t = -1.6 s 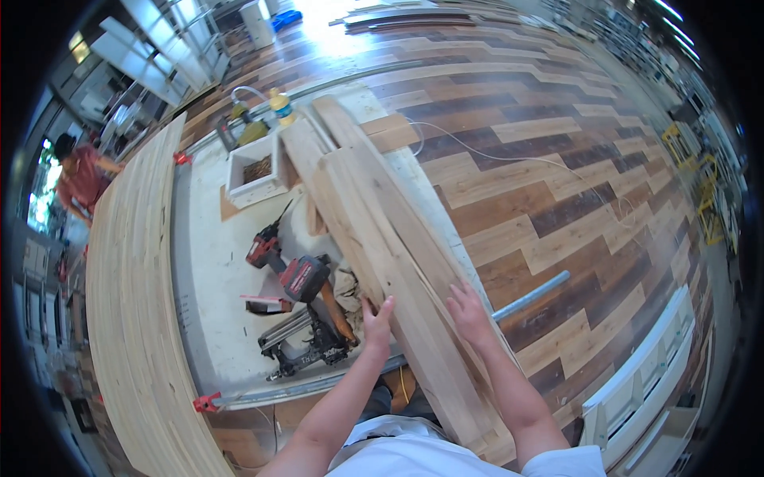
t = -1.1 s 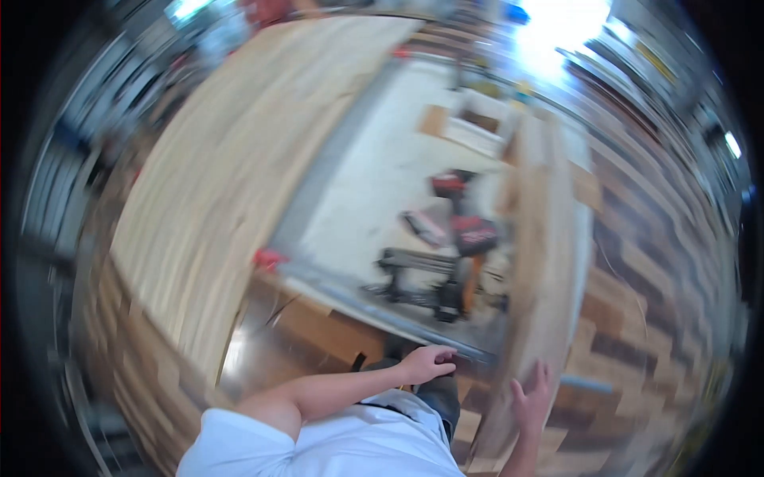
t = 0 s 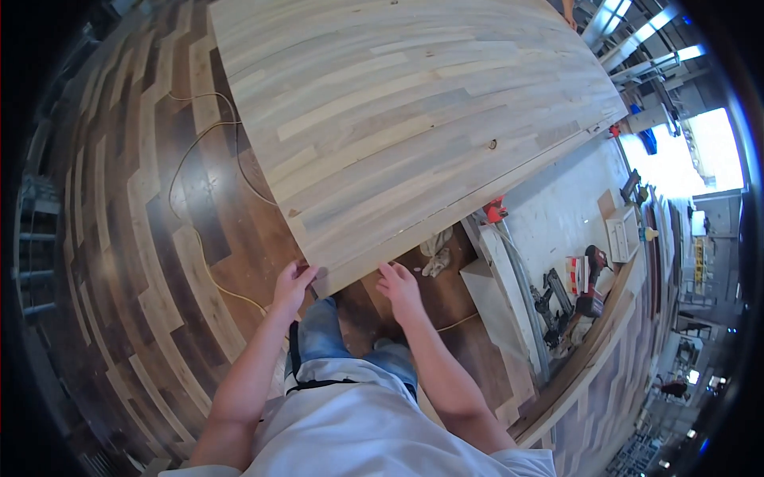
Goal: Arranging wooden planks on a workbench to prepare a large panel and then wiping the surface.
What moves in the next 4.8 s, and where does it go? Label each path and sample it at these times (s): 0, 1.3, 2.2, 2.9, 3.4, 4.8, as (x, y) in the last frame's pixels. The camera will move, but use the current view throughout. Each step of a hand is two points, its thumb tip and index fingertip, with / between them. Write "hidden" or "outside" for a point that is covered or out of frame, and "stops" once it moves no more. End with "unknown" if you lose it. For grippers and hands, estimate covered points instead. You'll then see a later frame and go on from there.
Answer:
large glued wooden panel: (400, 95) (391, 109) (386, 79) (375, 46) (351, 40) (349, 30)
left hand: (312, 268)/(310, 263) (322, 282)/(318, 270) (328, 282)/(317, 267) (219, 140)/(227, 139) (236, 92)/(237, 95) (239, 85)/(243, 91)
right hand: (385, 269)/(386, 268) (373, 265)/(371, 261) (375, 262)/(377, 258) (392, 264)/(399, 262) (297, 222)/(302, 221) (295, 196)/(299, 195)

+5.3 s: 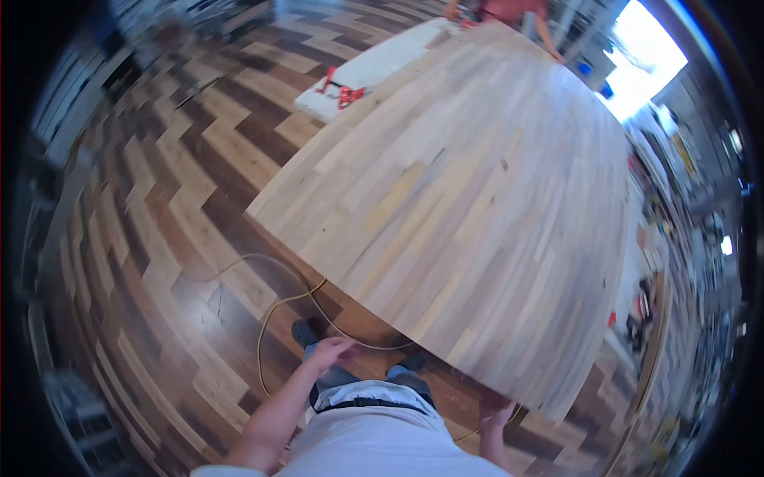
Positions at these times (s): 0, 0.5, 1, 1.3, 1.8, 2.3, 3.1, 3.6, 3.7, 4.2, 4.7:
large glued wooden panel: (472, 197) (489, 187) (479, 210) (474, 208) (478, 199) (490, 198) (478, 191) stops
red pipe clamp with crank: (343, 91) (343, 91) (343, 91) (343, 91) (343, 91) (343, 91) (334, 92) (335, 90) (338, 101) (336, 95) (342, 107)
left hand: (346, 341)/(351, 343) (188, 276)/(194, 279) (213, 188)/(215, 189) (199, 186)/(199, 192) (253, 135)/(256, 135) (293, 122)/(299, 122) (332, 82)/(336, 78) (311, 87)/(317, 86) (326, 81)/(329, 86) (310, 95)/(310, 104) (334, 92)/(333, 95)
right hand: (515, 394)/(501, 390) (461, 357)/(452, 359) (443, 349)/(442, 348) (434, 348)/(436, 360) (425, 341)/(435, 354) (356, 305)/(368, 320) (237, 303)/(240, 303) (216, 279)/(217, 280) stops

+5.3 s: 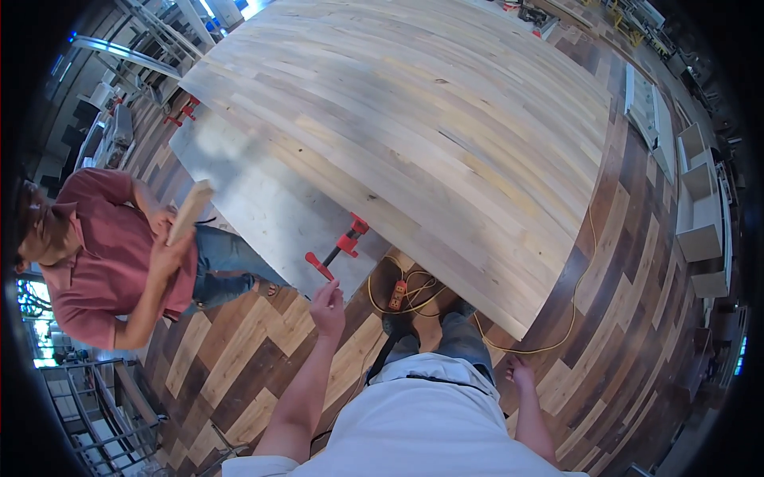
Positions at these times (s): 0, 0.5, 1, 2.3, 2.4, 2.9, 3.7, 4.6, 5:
large glued wooden panel: (418, 113) (418, 113) (418, 113) (418, 113) (418, 113) (418, 113) (491, 127) (497, 117) (494, 115)
red pipe clamp with crank: (343, 244) (346, 244) (370, 248) (337, 246) stops
left hand: (338, 291)/(338, 283) (438, 299)/(477, 301) (547, 337)/(550, 325) (436, 387)/(431, 387) (435, 385)/(431, 386) (438, 380)/(427, 373) (512, 338)/(507, 316) (506, 323)/(497, 321) (495, 323)/(480, 324)
right hand: (513, 358)/(510, 357) (517, 361)/(514, 360) (555, 359)/(554, 355) (551, 335)/(545, 336) (551, 335)/(546, 336) (554, 313)/(547, 311) (581, 223)/(573, 221) (579, 191)/(574, 190) (579, 191)/(573, 191)

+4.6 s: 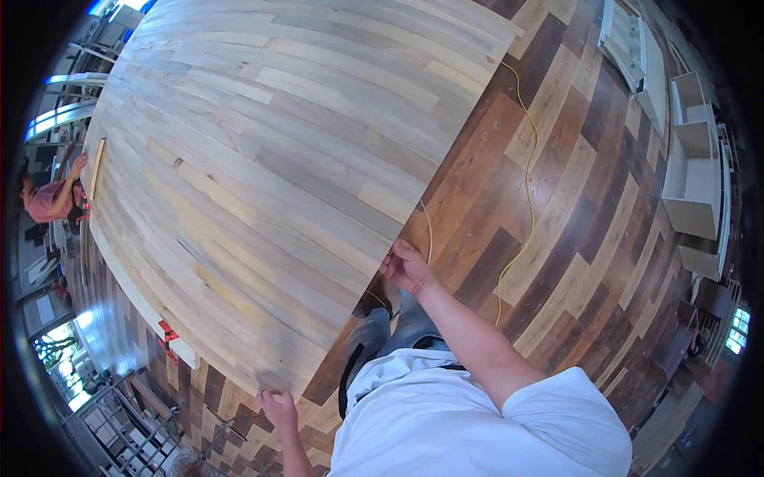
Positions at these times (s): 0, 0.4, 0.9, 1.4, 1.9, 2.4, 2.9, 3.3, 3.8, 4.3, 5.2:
large glued wooden panel: (251, 167) (256, 158) (244, 161) (227, 152) (224, 144) (238, 129) (251, 115) (257, 118) (263, 127) (260, 142) (247, 120)
left hand: (287, 395)/(275, 394) (281, 391)/(270, 389) (271, 389)/(278, 390) (279, 399)/(288, 388) (305, 380)/(324, 367) (369, 320)/(357, 324) (387, 251)/(357, 230) (389, 251)/(358, 233) (395, 243)/(363, 226) (394, 247)/(363, 229) (391, 248)/(360, 224)
right hand: (396, 242)/(386, 241) (399, 239)/(389, 238) (406, 237)/(397, 237) (407, 229)/(398, 230) (409, 224)/(404, 230) (401, 241)/(398, 230) (491, 144)/(469, 155) (478, 105)/(448, 105) (479, 99)/(451, 97) (434, 135)/(425, 135) (433, 141)/(428, 144)

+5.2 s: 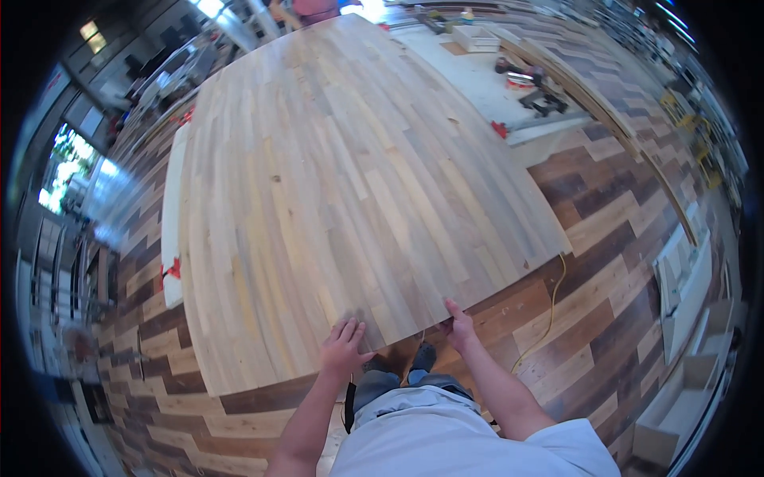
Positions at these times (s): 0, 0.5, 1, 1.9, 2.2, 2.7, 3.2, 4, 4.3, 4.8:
large glued wooden panel: (340, 185) (357, 185) (395, 158) (371, 154) (373, 153) (383, 151) (394, 153) (399, 160) (389, 159) (375, 159)
left hand: (371, 353)/(363, 325) (365, 354)/(360, 328) (352, 362)/(340, 332) (363, 357)/(344, 330) stops
right hand: (449, 300)/(446, 300) (512, 313)/(504, 315) (554, 239)/(551, 238) (546, 250)/(542, 248) stops

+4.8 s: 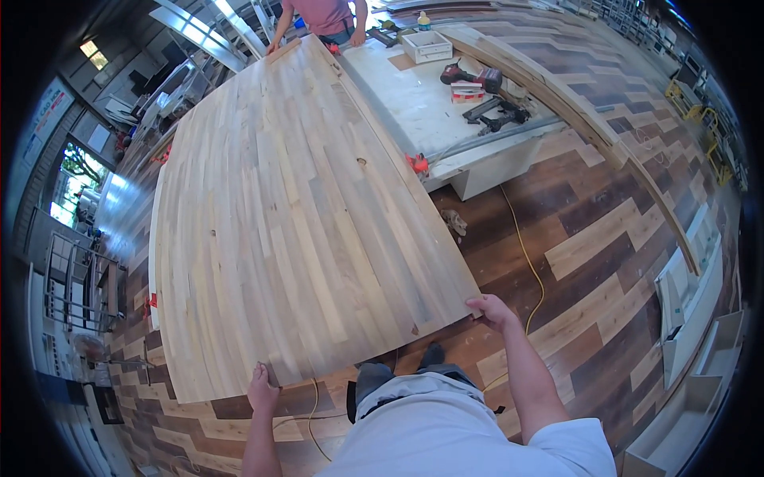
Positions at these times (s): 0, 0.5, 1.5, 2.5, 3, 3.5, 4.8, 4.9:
large glued wooden panel: (275, 221) (272, 220) (272, 219) (266, 210) (262, 220) (254, 231) (280, 229) (281, 228)

